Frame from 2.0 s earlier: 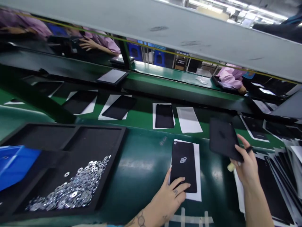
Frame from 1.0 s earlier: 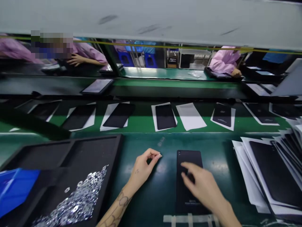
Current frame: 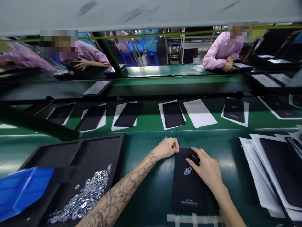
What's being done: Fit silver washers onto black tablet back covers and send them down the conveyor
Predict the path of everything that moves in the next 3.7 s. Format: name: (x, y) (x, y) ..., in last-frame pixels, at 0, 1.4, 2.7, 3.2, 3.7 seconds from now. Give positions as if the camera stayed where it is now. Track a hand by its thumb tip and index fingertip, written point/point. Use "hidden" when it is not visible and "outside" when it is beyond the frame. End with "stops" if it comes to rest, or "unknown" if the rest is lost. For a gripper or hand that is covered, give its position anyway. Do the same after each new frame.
black pen tool with cream tip: (195, 159) (181, 145) hidden (177, 147) (221, 187)
silver washer: hidden hidden (92, 172) (136, 187) (185, 205)
left hand: (178, 151)/(177, 151) (107, 173)/(108, 166) (89, 175)/(95, 175) (178, 193)/(181, 191) (183, 207)/(187, 210)
right hand: (189, 158)/(192, 149) (176, 135)/(184, 150) unknown

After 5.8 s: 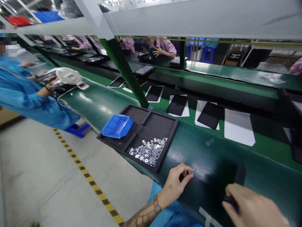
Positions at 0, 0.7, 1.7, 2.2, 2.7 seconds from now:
black tablet back cover: (238, 180) (220, 191) stops
black pen tool with cream tip: (230, 201) (255, 167) (225, 161) stops
silver washer: (193, 173) (209, 163) (211, 157) hidden hidden
left hand: (192, 176)/(194, 175) (208, 169)/(209, 169) (208, 158)/(209, 157) (207, 158)/(214, 157) (211, 161)/(210, 157)
right hand: (224, 203)/(230, 202) (255, 152)/(250, 154) (225, 159)/(225, 162) stops

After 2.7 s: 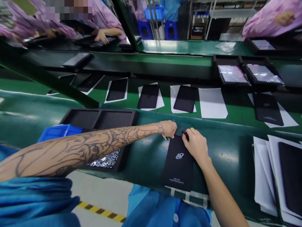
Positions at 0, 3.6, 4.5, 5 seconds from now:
black tablet back cover: (179, 162) (179, 162) (217, 134) (242, 104)
black pen tool with cream tip: (186, 135) (171, 132) (248, 152) (246, 108)
left hand: (174, 140)/(173, 137) (164, 167)/(165, 162) (172, 169)/(175, 171) (170, 170)/(173, 174)
right hand: (185, 134)/(187, 137) (164, 125)/(171, 138) (234, 139)/(236, 135) (238, 109)/(242, 107)

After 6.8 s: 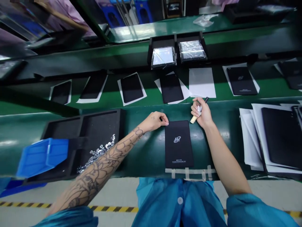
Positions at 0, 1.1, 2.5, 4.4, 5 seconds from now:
black tablet back cover: (171, 88) (171, 88) (171, 88) (171, 88) (195, 83)
black pen tool with cream tip: (199, 110) (171, 117) (158, 119) (260, 69) (210, 84)
left hand: (169, 124)/(167, 124) (168, 123)/(167, 111) (109, 139)/(112, 137) (147, 160)/(151, 160) (148, 156)/(151, 156)
right hand: (198, 97)/(196, 101) (177, 101)/(177, 117) (152, 114)/(165, 123) (241, 75)/(247, 74) (207, 89)/(210, 90)

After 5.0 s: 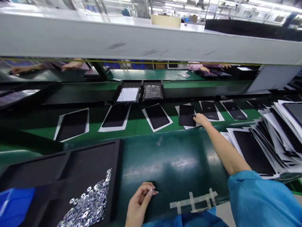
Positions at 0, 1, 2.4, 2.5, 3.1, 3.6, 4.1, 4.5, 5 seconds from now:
black tablet back cover: (187, 115) (181, 173) stops
black pen tool with cream tip: (195, 115) (184, 151) (193, 143) (192, 143) (184, 141) (164, 148) stops
silver washer: (154, 190) (160, 166) hidden hidden (166, 151) hidden hidden hidden hidden
left hand: (152, 189)/(152, 191) (161, 166)/(160, 168) (166, 154)/(165, 153) (166, 154)/(165, 150) (169, 153)/(168, 145) (83, 201)/(80, 195) (104, 175)/(107, 169) (106, 172)/(110, 172) (96, 170)/(98, 171)
right hand: (194, 118)/(196, 118) (175, 151)/(171, 151) (189, 132)/(187, 134) (189, 132)/(186, 134) (191, 127)/(188, 140) (163, 140)/(171, 150) (161, 146)/(169, 152) (163, 146)/(170, 153) (164, 145)/(170, 154)

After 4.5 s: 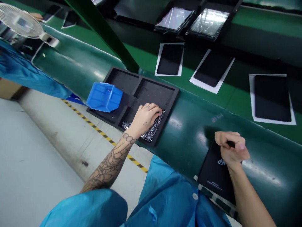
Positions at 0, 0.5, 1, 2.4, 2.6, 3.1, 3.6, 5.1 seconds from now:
black tablet back cover: (219, 169) (219, 169) (219, 169) outside outside outside stops
black tablet back cover: (272, 98) (272, 98) (272, 98) (272, 98) (272, 98) outside outside (223, 156)
black pen tool with cream tip: (230, 143) (232, 142) (232, 143) outside outside outside outside (271, 144)
silver washer: hidden (158, 107) (207, 139) (203, 159) (185, 159) (188, 154) (188, 152) (217, 129)
left hand: (160, 113)/(162, 114) (155, 108)/(156, 109) (200, 141)/(204, 141) (203, 157)/(201, 155) (182, 156)/(183, 157) (180, 153)/(186, 153) (182, 155)/(188, 153) (219, 130)/(216, 130)
right hand: (241, 142)/(233, 149) (244, 142)/(232, 150) (239, 143)/(227, 149) outside outside outside outside (290, 130)/(271, 129)

